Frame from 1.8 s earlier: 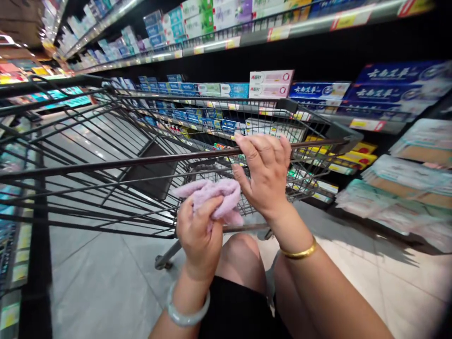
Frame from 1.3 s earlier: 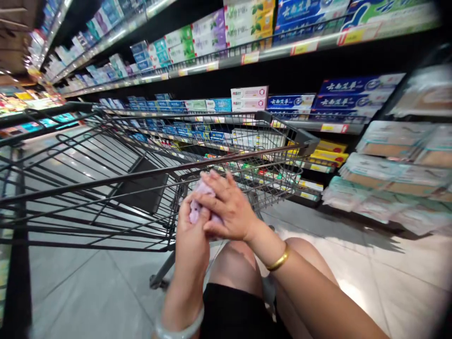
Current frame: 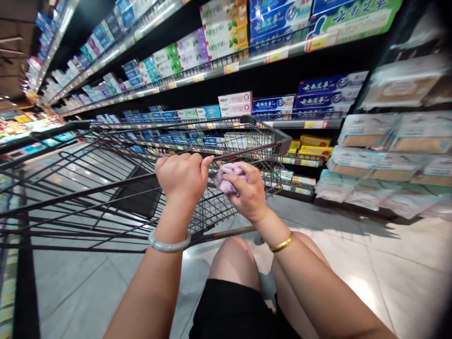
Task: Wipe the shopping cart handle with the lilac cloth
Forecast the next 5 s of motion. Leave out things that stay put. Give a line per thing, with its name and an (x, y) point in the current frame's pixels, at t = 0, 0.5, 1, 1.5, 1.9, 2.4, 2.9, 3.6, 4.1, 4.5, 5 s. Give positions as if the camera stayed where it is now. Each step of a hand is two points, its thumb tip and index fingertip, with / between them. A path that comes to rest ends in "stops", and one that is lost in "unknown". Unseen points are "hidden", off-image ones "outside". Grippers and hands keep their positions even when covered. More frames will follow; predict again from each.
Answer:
lilac cloth: (230, 178) (225, 177) (225, 177) (229, 176) (242, 170) (262, 163) (230, 182) (264, 170) (236, 180) (203, 207) (210, 205)
right hand: (224, 190)/(218, 181) (221, 188)/(216, 182) (225, 189)/(218, 181) (232, 185)/(227, 176) (240, 179)/(238, 169) (252, 168)/(266, 155) (232, 185)/(231, 176) (260, 173)/(260, 166) (231, 188)/(228, 179) (204, 210)/(198, 205) (210, 209)/(205, 205)

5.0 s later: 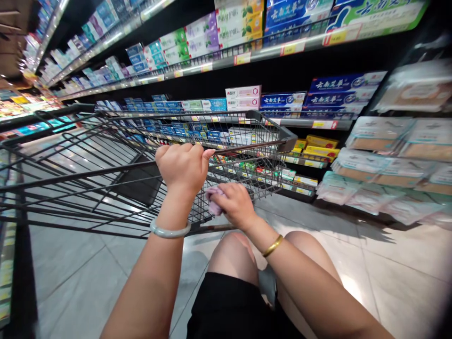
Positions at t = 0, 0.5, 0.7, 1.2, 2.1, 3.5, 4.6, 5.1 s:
lilac cloth: (213, 200) (227, 186) (222, 192) (229, 174) (228, 151) (223, 158) (263, 150) (253, 160)
dark wire shopping cart: (150, 169) (152, 169) (152, 169) (153, 169) (145, 173) (140, 181) (141, 176) (141, 173)
left hand: (212, 150)/(200, 161) (211, 151)/(199, 162) (211, 150)/(199, 161) (211, 150)/(198, 163) (205, 153)/(193, 167) (205, 150)/(201, 167) (204, 151)/(197, 168) (203, 151)/(197, 169)
right hand: (214, 203)/(209, 199) (226, 192)/(219, 187) (227, 193)/(220, 189) (231, 177)/(227, 168) (223, 162)/(221, 147) (228, 168)/(219, 162) (255, 152)/(254, 144) (261, 153)/(259, 143)

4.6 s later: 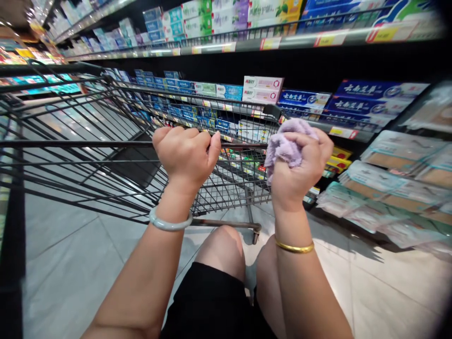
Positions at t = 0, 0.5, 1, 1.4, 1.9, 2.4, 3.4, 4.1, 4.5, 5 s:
lilac cloth: (286, 146) (271, 155) (280, 144) (247, 149) (243, 154) (251, 152) (291, 149) (272, 150) (278, 166) (275, 162)
dark wire shopping cart: (145, 151) (145, 148) (144, 150) (144, 151) (142, 150) (139, 150) (134, 152) (146, 144) (165, 143) (167, 144)
left hand: (218, 136)/(206, 153) (217, 136)/(206, 154) (218, 135)/(208, 155) (219, 135)/(206, 154) (218, 136)/(207, 154) (217, 137)/(204, 154) (200, 138)/(188, 157) (213, 134)/(206, 145) (281, 147)/(265, 150) (264, 149)/(249, 153)
right hand: (276, 146)/(277, 137) (282, 149)/(283, 137) (263, 151)/(285, 129) (249, 158)/(246, 139) (242, 157)/(238, 144) (250, 158)/(247, 142) (281, 155)/(285, 138) (272, 156)/(271, 140) (286, 157)/(289, 147) (277, 157)/(280, 145)

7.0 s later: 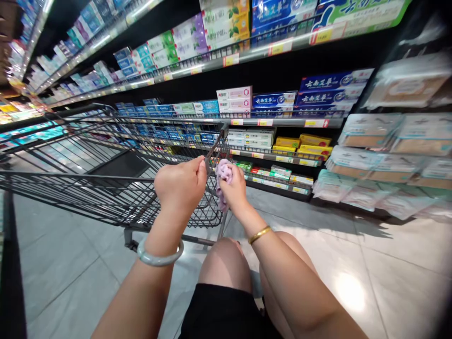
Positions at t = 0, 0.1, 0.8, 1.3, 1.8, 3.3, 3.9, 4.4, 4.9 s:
lilac cloth: (224, 176) (221, 172) (234, 159) (243, 164) (237, 169) (202, 198) (160, 259) (167, 253) (178, 233)
dark wire shopping cart: (140, 174) (138, 174) (135, 174) (139, 175) (140, 175) (143, 170) (134, 166) stops
left hand: (203, 162)/(200, 158) (202, 163)/(199, 158) (212, 170)/(211, 163) (220, 176)/(219, 167) (217, 172)/(215, 163) (194, 174)/(181, 179) (179, 177)/(165, 181) (174, 176)/(160, 183) (172, 176)/(160, 184)
right hand: (221, 180)/(221, 166) (219, 177)/(219, 164) (232, 161)/(235, 151) (241, 161)/(244, 153) (236, 172)/(236, 161) (201, 204)/(200, 192) (163, 255)/(161, 248) (171, 252)/(168, 249) (180, 229)/(174, 226)

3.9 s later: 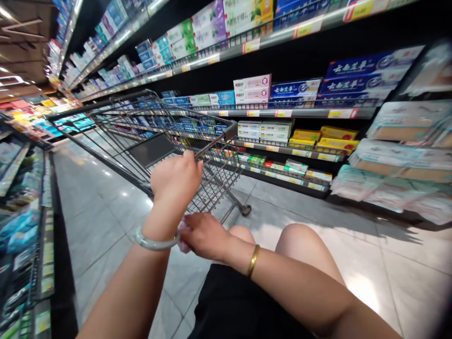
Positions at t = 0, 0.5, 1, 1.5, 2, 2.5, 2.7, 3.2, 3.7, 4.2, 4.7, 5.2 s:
lilac cloth: (183, 235) (188, 232) (197, 215) (209, 188) (223, 174) (239, 168) (224, 173) (208, 186) (248, 160) (248, 162) (244, 172) (234, 177)
dark wire shopping cart: (162, 151) (160, 152) (161, 153) (161, 155) (162, 157) (170, 159) (174, 159) (182, 154) (183, 148) stops
left hand: (201, 163)/(188, 166) (196, 161)/(183, 168) (195, 162)/(183, 168) (184, 167)/(173, 177) (180, 175)/(169, 186) (180, 181)/(167, 194) (179, 181)/(167, 196) (197, 170)/(192, 171) (233, 151)/(217, 165) (235, 152)/(216, 164) (233, 149)/(215, 162) (228, 150)/(211, 162)
right hand: (185, 232)/(183, 227) (191, 231)/(188, 229) (199, 212)/(194, 209) (216, 191)/(207, 185) (224, 177)/(219, 169) (237, 169)/(235, 161) (226, 176)/(223, 170) (214, 185)/(209, 180) (245, 164)/(245, 154) (245, 167)/(244, 159) (242, 174)/(241, 163) (233, 180)/(230, 170)

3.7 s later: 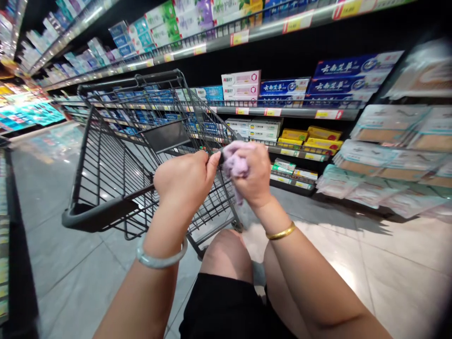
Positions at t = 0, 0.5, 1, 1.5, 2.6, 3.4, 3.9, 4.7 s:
lilac cloth: (236, 164) (236, 165) (232, 176) (222, 181) (235, 175) (221, 186) (232, 172) (226, 175)
right hand: (233, 168)/(232, 157) (233, 171)/(231, 162) (230, 177)/(229, 166) (220, 184)/(217, 174) (233, 179)/(228, 170) (223, 191)/(217, 182) (230, 177)/(227, 165) (226, 181)/(220, 170)

